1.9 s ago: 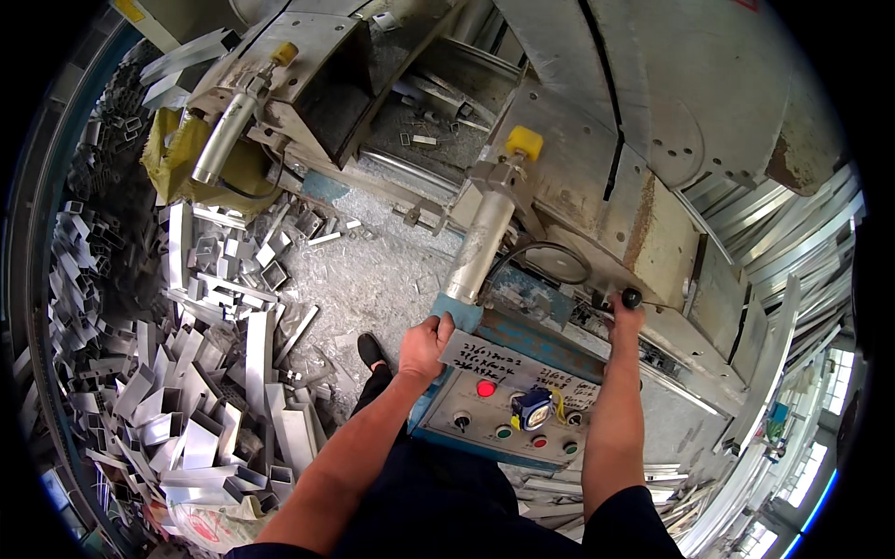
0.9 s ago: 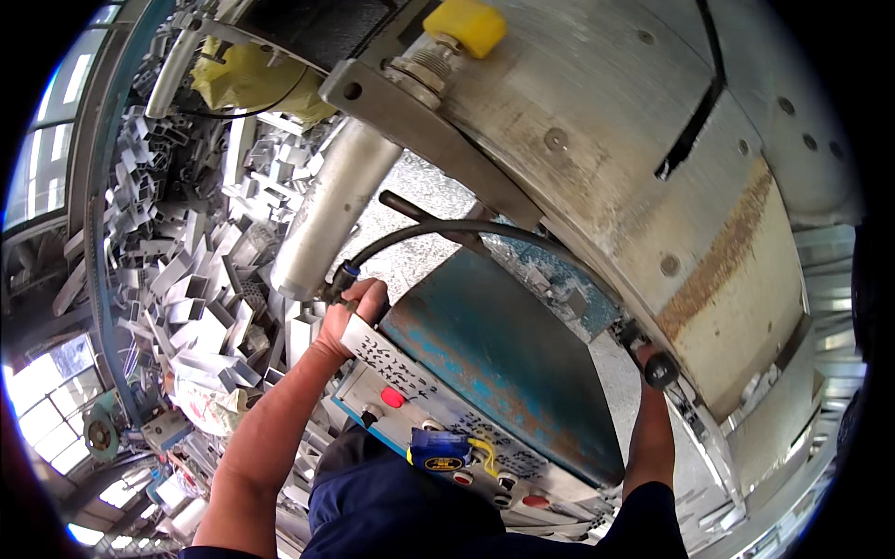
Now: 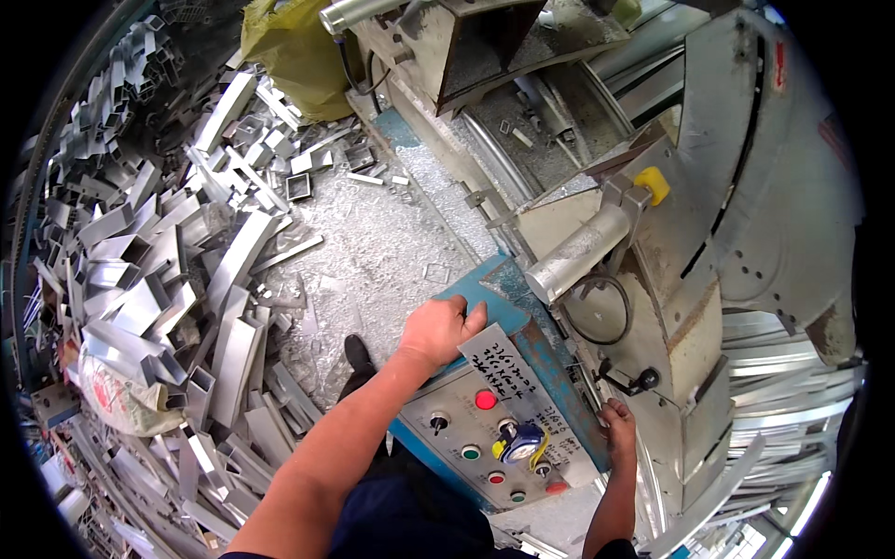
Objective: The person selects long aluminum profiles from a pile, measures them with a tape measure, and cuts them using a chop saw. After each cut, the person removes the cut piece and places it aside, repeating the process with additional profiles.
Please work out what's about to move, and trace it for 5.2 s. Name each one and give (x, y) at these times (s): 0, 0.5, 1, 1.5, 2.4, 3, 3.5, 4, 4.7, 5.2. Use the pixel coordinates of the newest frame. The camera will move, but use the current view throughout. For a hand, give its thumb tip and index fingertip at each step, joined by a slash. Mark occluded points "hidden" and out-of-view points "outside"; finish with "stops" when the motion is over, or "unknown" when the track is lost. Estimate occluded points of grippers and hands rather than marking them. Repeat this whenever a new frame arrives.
left hand: (483, 308)/(458, 321) (495, 306)/(476, 316) (320, 403)/(324, 404) (455, 521)/(459, 517) (524, 532)/(527, 525) (523, 546)/(529, 537) (570, 514)/(576, 506) (545, 505)/(547, 492) (483, 538)/(483, 528) outside
right hand: (606, 406)/(606, 401) (625, 388)/(630, 386) (641, 339)/(646, 328) (598, 301)/(612, 278) (367, 556)/(358, 547) outside outside outside outside outside

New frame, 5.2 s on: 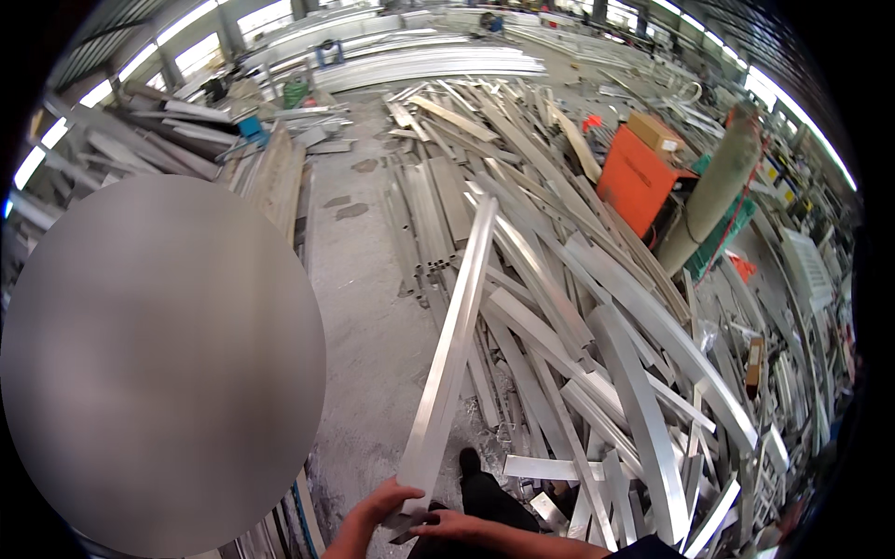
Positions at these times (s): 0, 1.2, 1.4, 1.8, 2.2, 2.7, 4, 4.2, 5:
long aluminum profile: (450, 349) (327, 551) outside outside outside outside outside outside outside
right hand: (413, 533)/(415, 521) outside outside unknown

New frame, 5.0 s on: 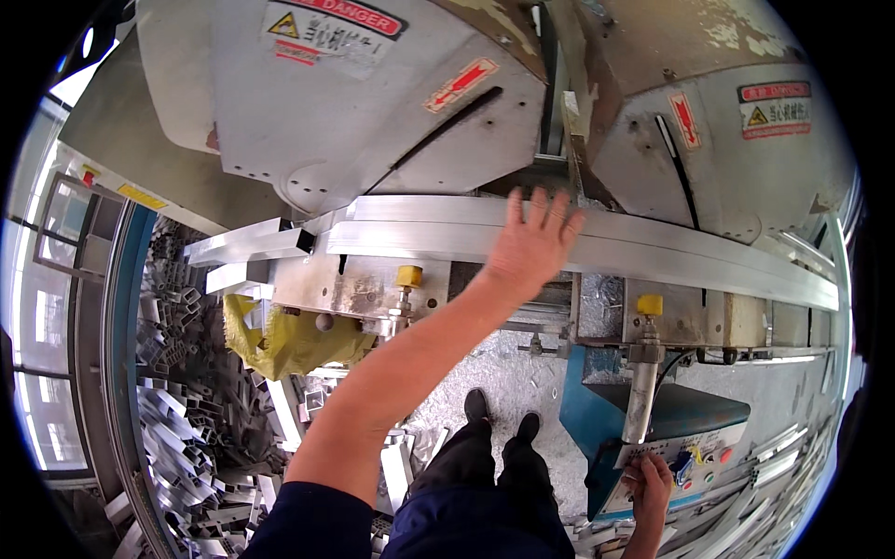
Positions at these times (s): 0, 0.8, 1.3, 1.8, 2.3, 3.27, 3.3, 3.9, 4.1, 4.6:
long aluminum profile: (601, 242) (614, 242) (601, 237) (598, 229) (605, 219) (571, 172) stops
short rectangular aluminum tube: (252, 247) (252, 247) (252, 247) (252, 247) (252, 247) (252, 247) (252, 247) (252, 247) (224, 246) (241, 225)
left hand: (551, 248)/(576, 209) (571, 244)/(588, 207) (551, 256)/(578, 203) (530, 255)/(555, 193) (541, 247)/(555, 191) (477, 480)/(476, 469) (478, 481)/(477, 469) (408, 505)/(405, 503) (434, 530)/(433, 530) (486, 498)/(490, 498)
right hand: (649, 459)/(645, 454) (649, 455)/(645, 452) (649, 453)/(639, 450) (649, 456)/(642, 449) (623, 464)/(620, 457) (545, 460)/(542, 446) (534, 463)/(531, 449) (311, 324)/(310, 294) (298, 254)/(288, 219) (285, 231)/(272, 205)

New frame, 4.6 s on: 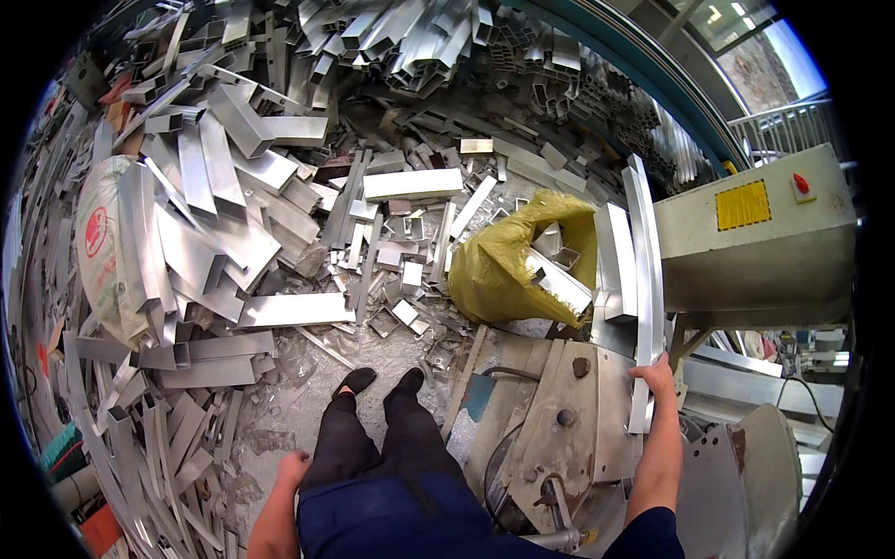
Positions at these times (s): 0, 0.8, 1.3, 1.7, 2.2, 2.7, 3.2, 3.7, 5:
short rectangular aluminum tube: (649, 286) (506, 281) (233, 381) (121, 439) hidden hidden hidden hidden hidden
left hand: (311, 460)/(306, 457) (472, 404)/(486, 347) (248, 395)/(254, 382) (148, 412)/(156, 417) (388, 396)/(395, 375) outside (572, 552)/(599, 558) (572, 555)/(595, 558) (563, 558)/outside
right hand: (637, 372)/(657, 354) (479, 491)/(530, 435) (333, 437)/(319, 382) (391, 401)/(384, 360) (406, 497)/(433, 474) outside outside stops

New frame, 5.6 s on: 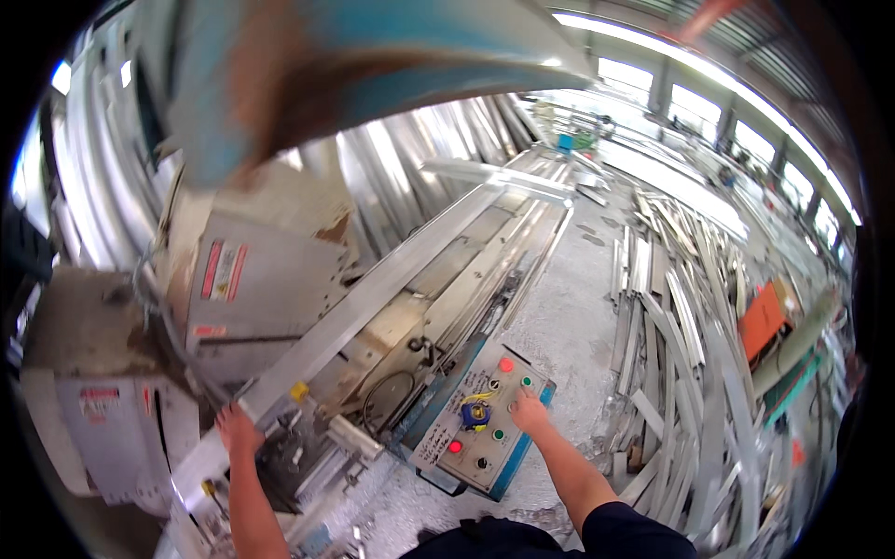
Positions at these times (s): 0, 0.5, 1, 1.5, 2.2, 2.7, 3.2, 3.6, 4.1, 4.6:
long aluminum profile: (357, 305) (390, 279) (441, 236) (485, 200) stops
left hand: (254, 429)/(235, 405) (248, 431)/(233, 406) (247, 426)/(224, 400) (238, 418)/(222, 401) (234, 416)/(224, 405) (241, 425)/(218, 402) (244, 425)/(221, 405) (245, 426)/(222, 406) (245, 431)/(219, 405) (240, 426)/(221, 401)

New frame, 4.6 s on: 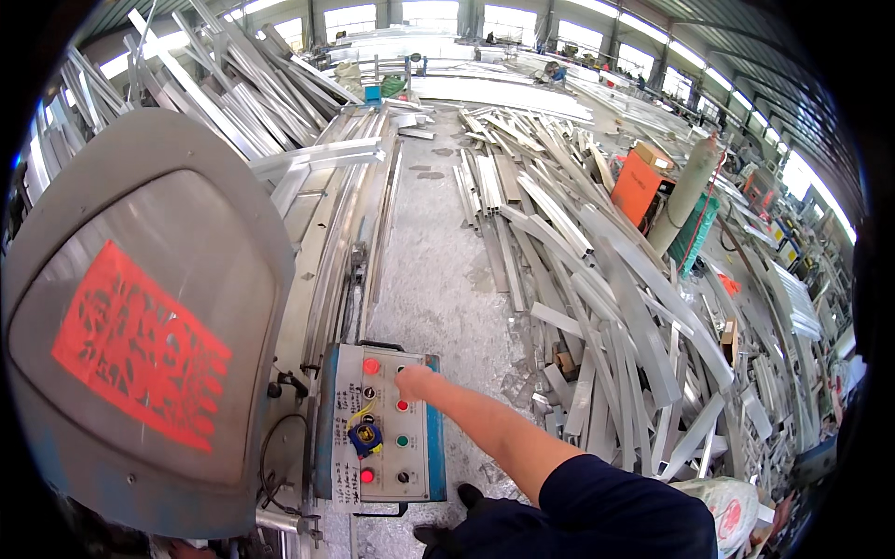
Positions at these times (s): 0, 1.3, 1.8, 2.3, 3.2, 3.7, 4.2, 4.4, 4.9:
long aluminum profile: (288, 189) (287, 187) hidden hidden (191, 514) (206, 420) (208, 404) (210, 379) (207, 344)
blue and yellow tape measure: (365, 436) (365, 436) (365, 436) (365, 436) (362, 439) (370, 443) (426, 535) (437, 550) hidden
mitered aluminum profile piece: hidden hidden hidden hidden hidden (196, 538) (193, 536) (194, 531) (175, 554)
left hand: (198, 545)/(170, 532) (194, 547)/(171, 534) (202, 545)/(176, 532) (204, 544)/(180, 534) (207, 544)/(179, 534) (210, 541)/(181, 530) (208, 542)/(177, 528) (209, 544)/(180, 530) outside
right hand: (408, 395)/(409, 391) (410, 392)/(411, 388) (417, 392)/(417, 388) (415, 389)/(412, 383) (394, 458)/(366, 440) (385, 444)/(358, 431) (435, 534)/(414, 522) (433, 542)/(421, 534) (417, 549)/(387, 530)

